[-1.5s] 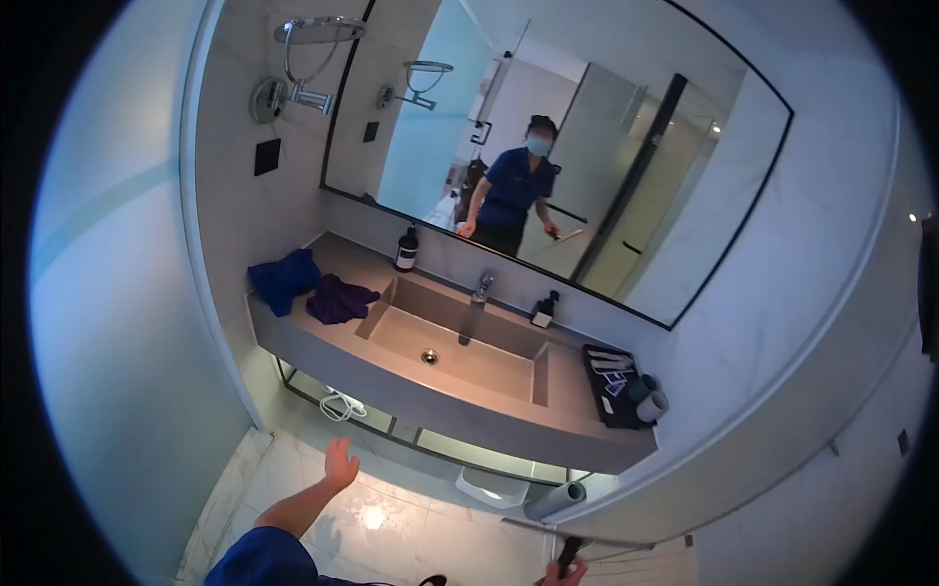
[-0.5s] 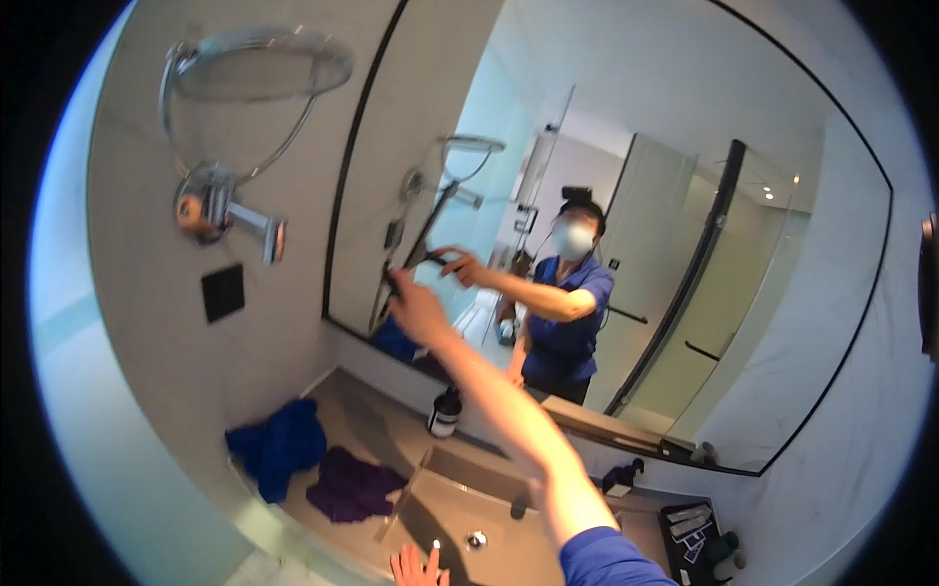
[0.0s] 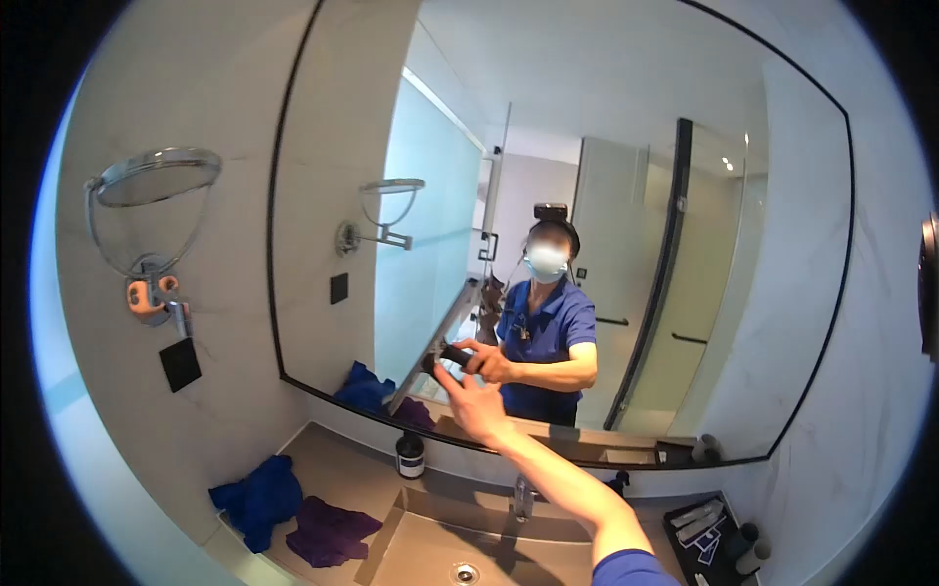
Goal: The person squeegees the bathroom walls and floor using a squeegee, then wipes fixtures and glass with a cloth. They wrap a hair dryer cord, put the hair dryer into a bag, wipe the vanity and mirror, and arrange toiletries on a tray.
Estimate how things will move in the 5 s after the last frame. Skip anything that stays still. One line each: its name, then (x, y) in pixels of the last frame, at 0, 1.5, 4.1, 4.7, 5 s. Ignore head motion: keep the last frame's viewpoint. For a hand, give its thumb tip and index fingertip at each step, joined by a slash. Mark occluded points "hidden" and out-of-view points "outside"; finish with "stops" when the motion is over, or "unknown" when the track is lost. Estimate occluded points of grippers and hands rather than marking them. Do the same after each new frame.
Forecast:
left hand: outside/(404, 582) outside unknown

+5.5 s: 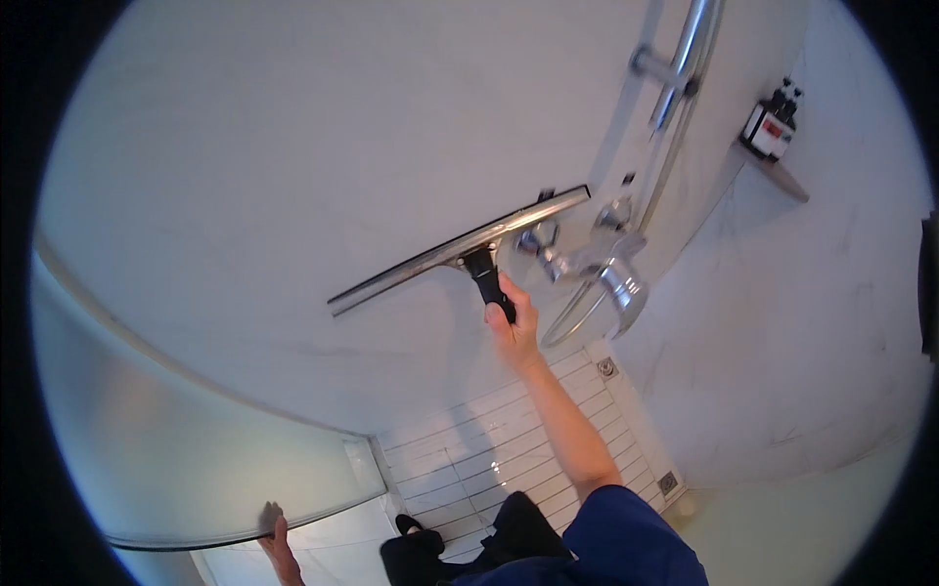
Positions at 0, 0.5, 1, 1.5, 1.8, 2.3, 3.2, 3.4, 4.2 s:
metal squeegee with black handle: (477, 258) (557, 298) (642, 286) (478, 400) (511, 316) (426, 387) (357, 439) (383, 486) (527, 362)
left hand: (282, 520)/(266, 503) (308, 506)/(298, 494) (283, 495)/(275, 488) (309, 495)/(305, 491) (311, 492)/(308, 488) (298, 493)/(292, 490) (307, 486)/(303, 483) (308, 486)/(304, 483) (283, 507)/(281, 500)
right hand: (486, 309)/(497, 280) (557, 325)/(565, 309) (640, 297)/(636, 294) (487, 403)/(485, 401) (493, 355)/(498, 344) (448, 396)/(448, 386) (363, 443)/(359, 440) (395, 483)/(390, 481) (541, 366)/(536, 362)

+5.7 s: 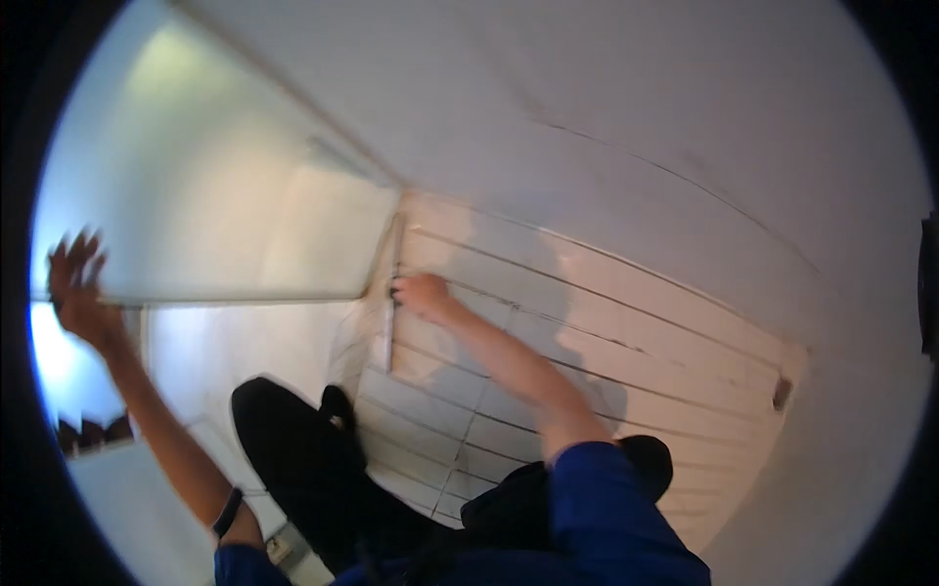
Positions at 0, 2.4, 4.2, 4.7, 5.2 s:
metal squeegee with black handle: (395, 290) (817, 463) hidden hidden hidden
left hand: (61, 278)/(66, 239) (383, 251)/(371, 243) (750, 523)/(757, 511) unknown
right hand: (406, 297)/(402, 292) (794, 476)/(815, 471) unknown

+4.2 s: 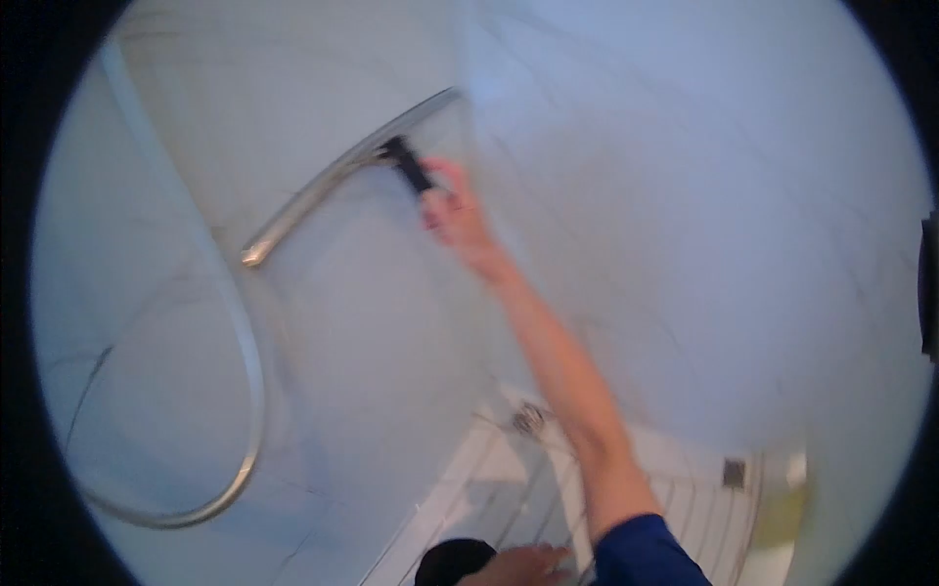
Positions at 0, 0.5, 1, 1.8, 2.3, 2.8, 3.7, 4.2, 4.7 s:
metal squeegee with black handle: (393, 149) (332, 64) outside (720, 361) (764, 401) outside (681, 573) outside outside

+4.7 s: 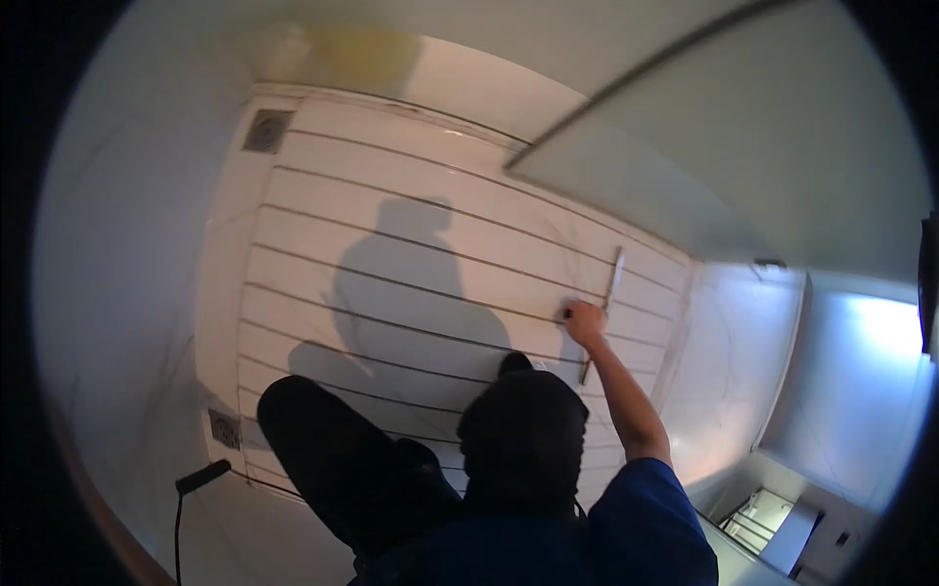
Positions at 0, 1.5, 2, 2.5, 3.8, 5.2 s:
metal squeegee with black handle: (602, 314) (245, 294) (234, 331) hidden (220, 215) (181, 278)
right hand: (570, 319)/(565, 315) (253, 289)/(252, 286) (230, 322)/(226, 317) (204, 426)/(201, 422) (213, 201)/(212, 193) (201, 274)/(202, 274)

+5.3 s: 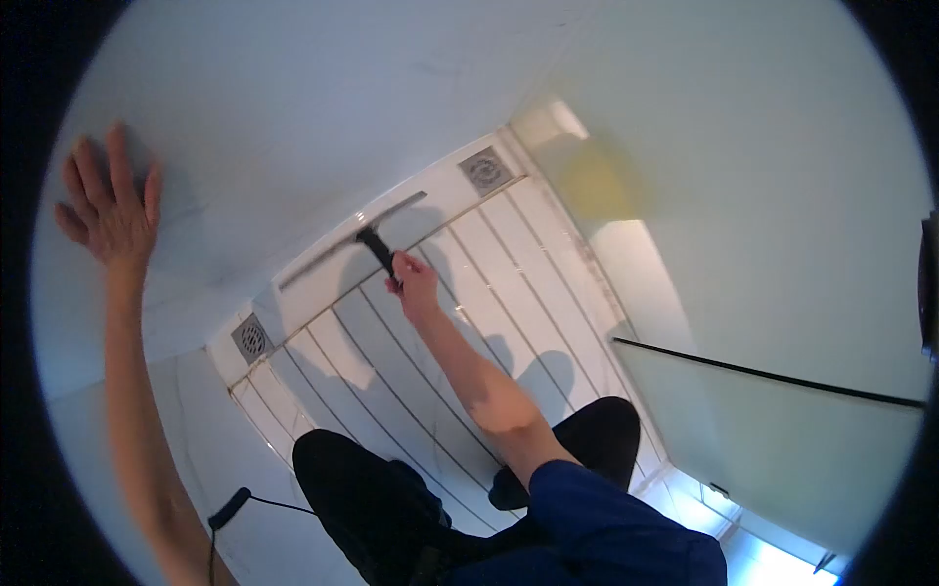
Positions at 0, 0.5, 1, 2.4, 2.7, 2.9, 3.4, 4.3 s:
metal squeegee with black handle: (370, 237) (618, 449) outside outside (776, 557) (797, 513) (779, 453) hidden
left hand: (157, 171)/(120, 132) (271, 358)/(252, 314) outside (820, 570)/(823, 564) (823, 563)/(825, 557) (830, 552)/(831, 547) (829, 530)/(829, 529) (775, 585)/(781, 581)
right hand: (395, 256)/(393, 253) (627, 492)/(633, 465) outside outside (772, 564)/(771, 562) (797, 516)/(795, 514) (781, 453)/(779, 451) (748, 572)/(746, 568)

